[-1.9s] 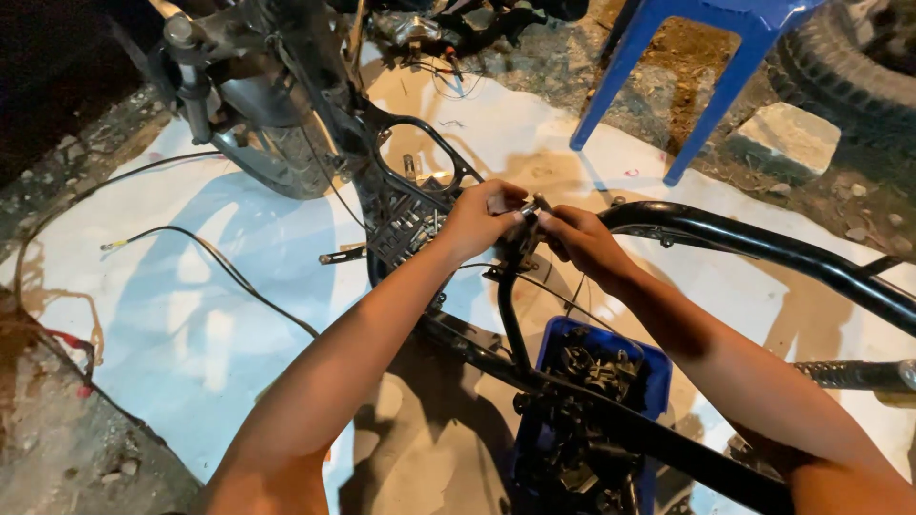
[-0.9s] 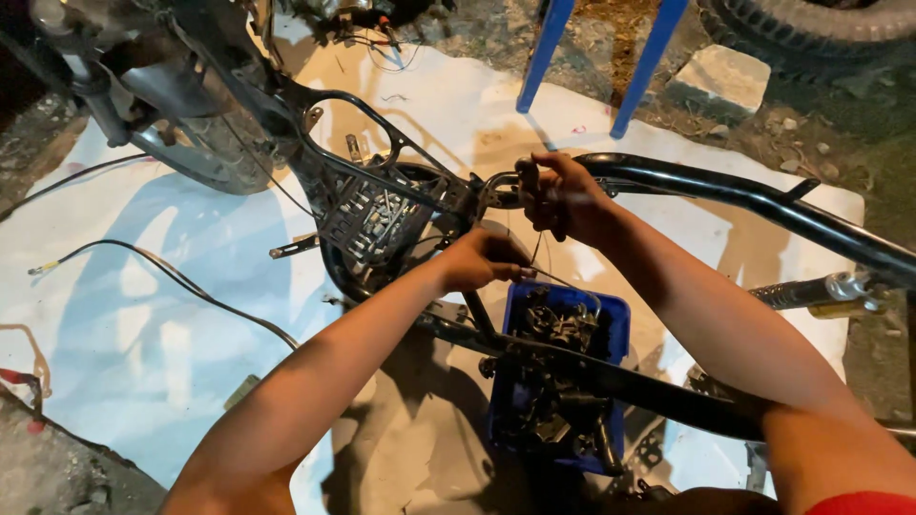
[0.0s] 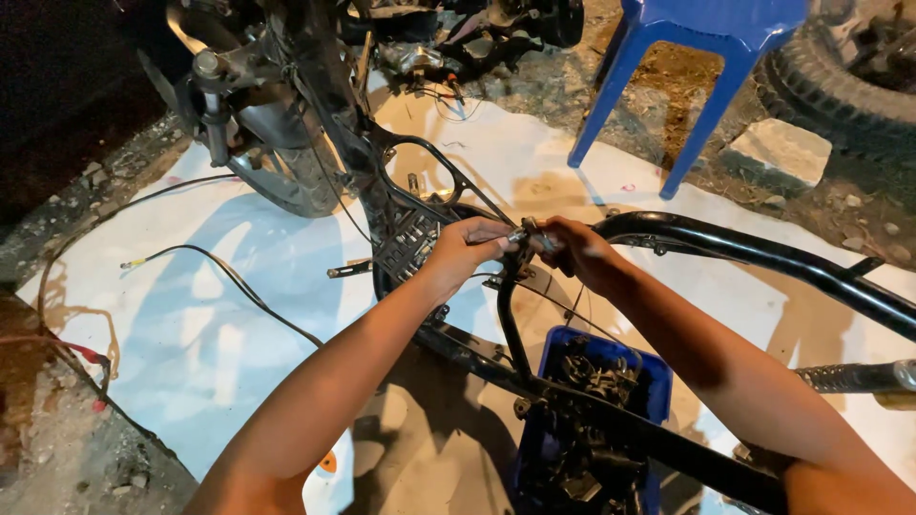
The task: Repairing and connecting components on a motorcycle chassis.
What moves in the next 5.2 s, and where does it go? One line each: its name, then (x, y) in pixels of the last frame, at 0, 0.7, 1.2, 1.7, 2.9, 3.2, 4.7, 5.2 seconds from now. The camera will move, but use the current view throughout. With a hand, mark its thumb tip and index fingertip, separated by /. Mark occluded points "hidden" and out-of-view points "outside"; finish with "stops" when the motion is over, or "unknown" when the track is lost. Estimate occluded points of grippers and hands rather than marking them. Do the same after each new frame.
ratchet wrench: (548, 248) (543, 260) (541, 267) (534, 279) (494, 275) (616, 228) hidden hidden
metal socket: (517, 236) (513, 232) (514, 237) hidden hidden (615, 186) hidden hidden
left hand: (503, 243)/(509, 231) (499, 232)/(508, 225) (501, 238)/(507, 228) (502, 248)/(499, 235) (452, 248)/(450, 247) (402, 241)/(400, 245) (462, 399)/(467, 380) (472, 419)/(486, 398)
right hand: (549, 219)/(539, 245) (538, 225)/(526, 243) (537, 227)/(526, 251) (522, 229)/(512, 245) (482, 220)/(485, 231) (618, 168)/(617, 194) (494, 371)/(502, 366) (502, 350)/(500, 357)

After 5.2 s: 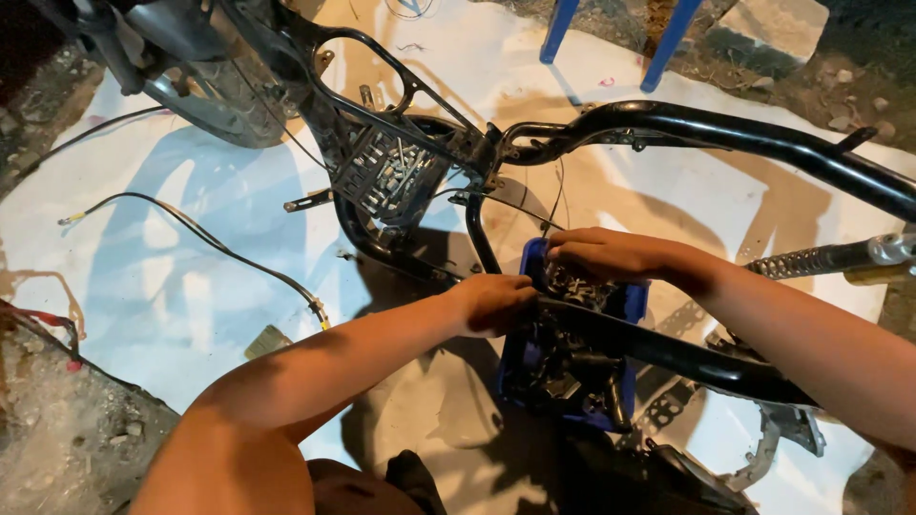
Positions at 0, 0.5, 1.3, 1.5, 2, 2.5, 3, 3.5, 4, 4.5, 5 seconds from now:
ratchet wrench: hidden (649, 308) (641, 354) (636, 351) (622, 329) (607, 306) (604, 381) (619, 386) (620, 380) (615, 383) (598, 387)
left hand: (513, 320)/(529, 302) (548, 336)/(551, 313) (560, 349)/(589, 332) (554, 352)/(576, 334) (538, 347)/(559, 328) (543, 349)/(552, 321) (544, 340)/(547, 324) (576, 374)/(575, 350) (584, 370)/(585, 355) (576, 373)/(578, 362) (574, 370)/(567, 359)
right hand: (554, 255)/(548, 262) (591, 288)/(585, 301) (606, 338)/(616, 358) (608, 347)/(615, 361) (595, 345)/(591, 337) (583, 299)/(573, 297) (597, 396)/(587, 366) (616, 398)/(618, 377) (618, 391)/(616, 372) (613, 395)/(611, 377) (598, 394)/(601, 374)

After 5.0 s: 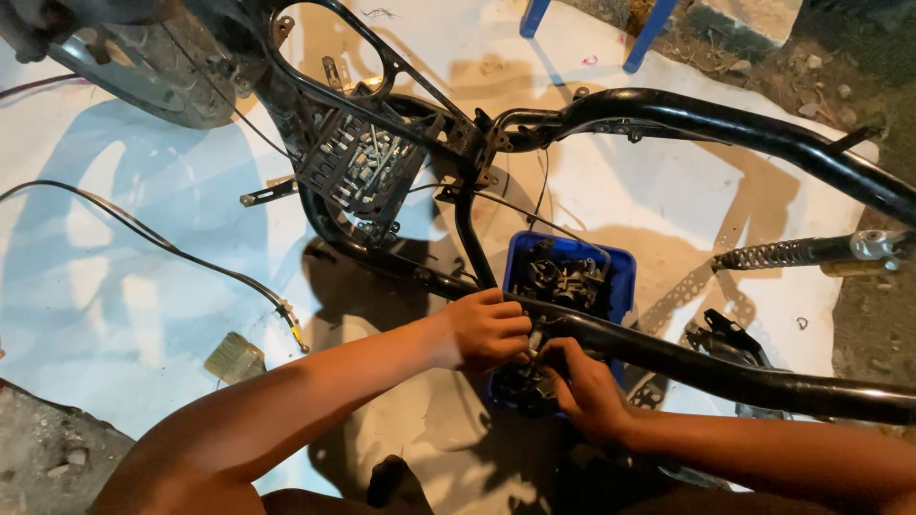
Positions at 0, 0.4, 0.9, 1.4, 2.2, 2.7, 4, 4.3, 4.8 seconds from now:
ratchet wrench: (547, 365) (545, 361) (550, 333) (522, 240) (461, 315) (478, 307) (528, 245) (525, 249) (511, 255)
left hand: (521, 353)/(514, 343) (522, 352)/(514, 341) (510, 327)/(524, 312) (419, 192)/(405, 194) (395, 169)/(412, 151) (406, 160)/(413, 147) (483, 251)/(499, 225) (495, 248)/(493, 226) (491, 254)/(487, 216)
right hand: (547, 371)/(549, 351) (547, 369)/(547, 347) (540, 320)/(540, 329) (515, 214)/(522, 248) (446, 304)/(450, 318) (467, 290)/(467, 303) (527, 230)/(514, 246) (528, 233)/(520, 237) (514, 241)/(514, 240)

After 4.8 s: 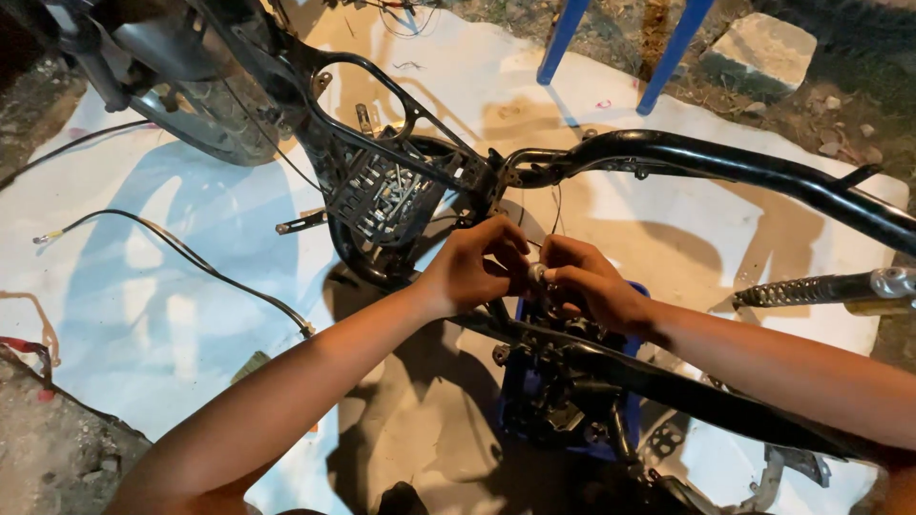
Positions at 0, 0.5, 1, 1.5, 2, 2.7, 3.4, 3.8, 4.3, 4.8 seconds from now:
ratchet wrench: (548, 289) (556, 371) (571, 395) (573, 389) (570, 388) (550, 380) (485, 248) (475, 302) (475, 334) (477, 339)
metal socket: (531, 269) (540, 350) (548, 372) (553, 367) (550, 367) (470, 291) (408, 233) hidden hidden hidden
left hand: (529, 288)/(524, 253) (517, 351)/(534, 346) (551, 381)/(543, 378) (550, 372)/(539, 374) (549, 367)/(540, 373) (541, 360)/(538, 370) (422, 226)/(422, 235) (399, 210)/(403, 203) (424, 227)/(415, 222) (432, 231)/(404, 221)
right hand: (550, 275)/(550, 274) (564, 390)/(560, 364) (574, 402)/(577, 389) (575, 401)/(586, 389) (572, 400)/(582, 386) (543, 391)/(553, 377) (483, 247)/(506, 272) (472, 305)/(496, 308) (475, 343)/(491, 332) (480, 348)/(493, 335)

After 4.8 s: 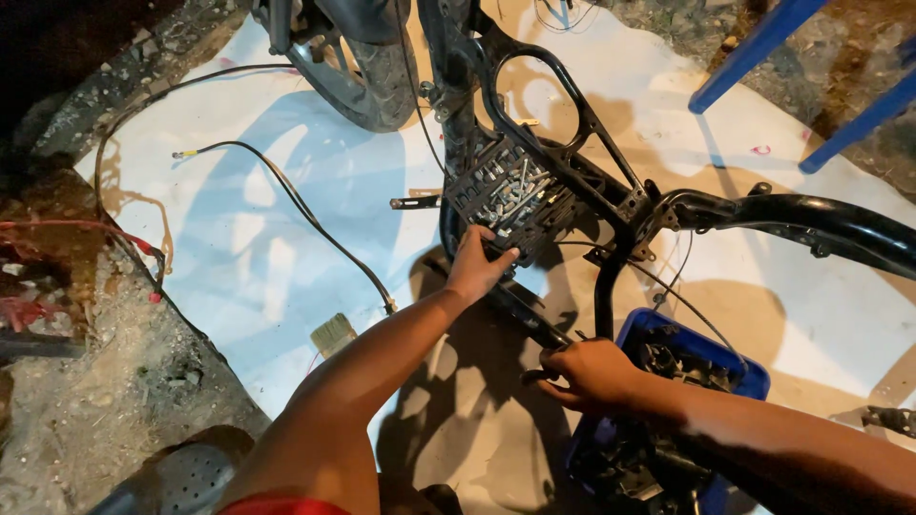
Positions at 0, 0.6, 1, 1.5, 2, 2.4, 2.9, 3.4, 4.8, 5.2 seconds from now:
ratchet wrench: (541, 376) (541, 375) (543, 373) (541, 371) (591, 317) (653, 265) (661, 264) (672, 257) (648, 391) (643, 380)
metal socket: hidden hidden hidden hidden (521, 220) (614, 252) (647, 238) (654, 237) (629, 367) (627, 364)
left hand: (513, 251)/(486, 235) (510, 242)/(489, 218) (495, 189)/(510, 168) (496, 180)/(501, 174) (521, 222)/(531, 213) (603, 260)/(621, 247) (626, 257)/(642, 241) (643, 254)/(652, 221) (627, 364)/(630, 374) (623, 360)/(629, 374)
right hand: (543, 387)/(559, 377) (539, 387)/(563, 377) (540, 389)/(567, 379) (534, 385)/(559, 373) (592, 318)/(609, 342) (657, 249)/(662, 286) (667, 247)/(673, 281) (685, 241)/(667, 274) (653, 400)/(650, 389) (661, 406)/(652, 380)

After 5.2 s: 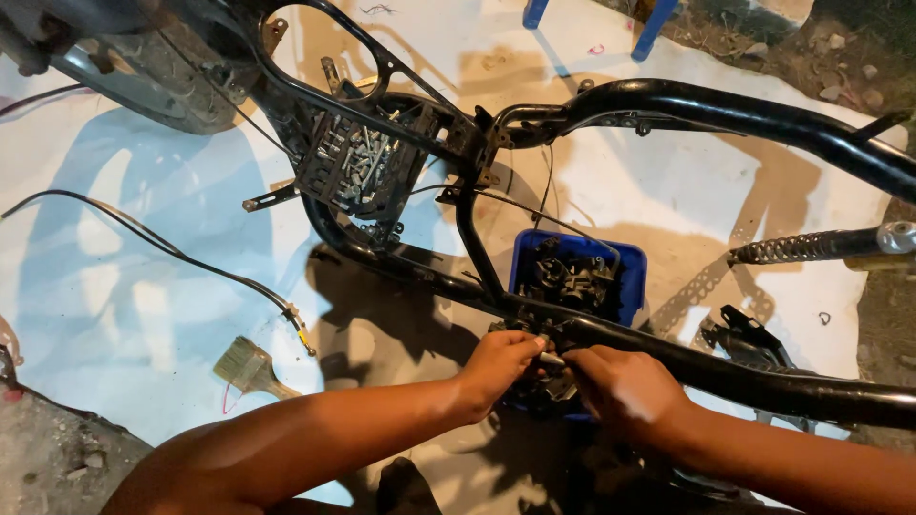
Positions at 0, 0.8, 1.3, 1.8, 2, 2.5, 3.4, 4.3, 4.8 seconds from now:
ratchet wrench: (560, 362) (596, 357) (550, 355) (544, 350) (544, 349) (558, 353) hidden hidden hidden
left hand: (543, 339)/(551, 350) (534, 335)/(541, 343) (531, 334)/(541, 342) (530, 334)/(531, 354) (529, 333)/(537, 350) (546, 333)/(546, 354) (607, 395)/(607, 358) (551, 272)/(544, 283) (490, 231)/(495, 236)
right hand: (579, 385)/(568, 360) (559, 368)/(560, 366) (556, 371)/(565, 366) (549, 369)/(559, 360) (549, 366)/(560, 358) (561, 364)/(571, 367) (578, 412)/(571, 412) (528, 360)/(516, 359) (513, 322)/(528, 349)

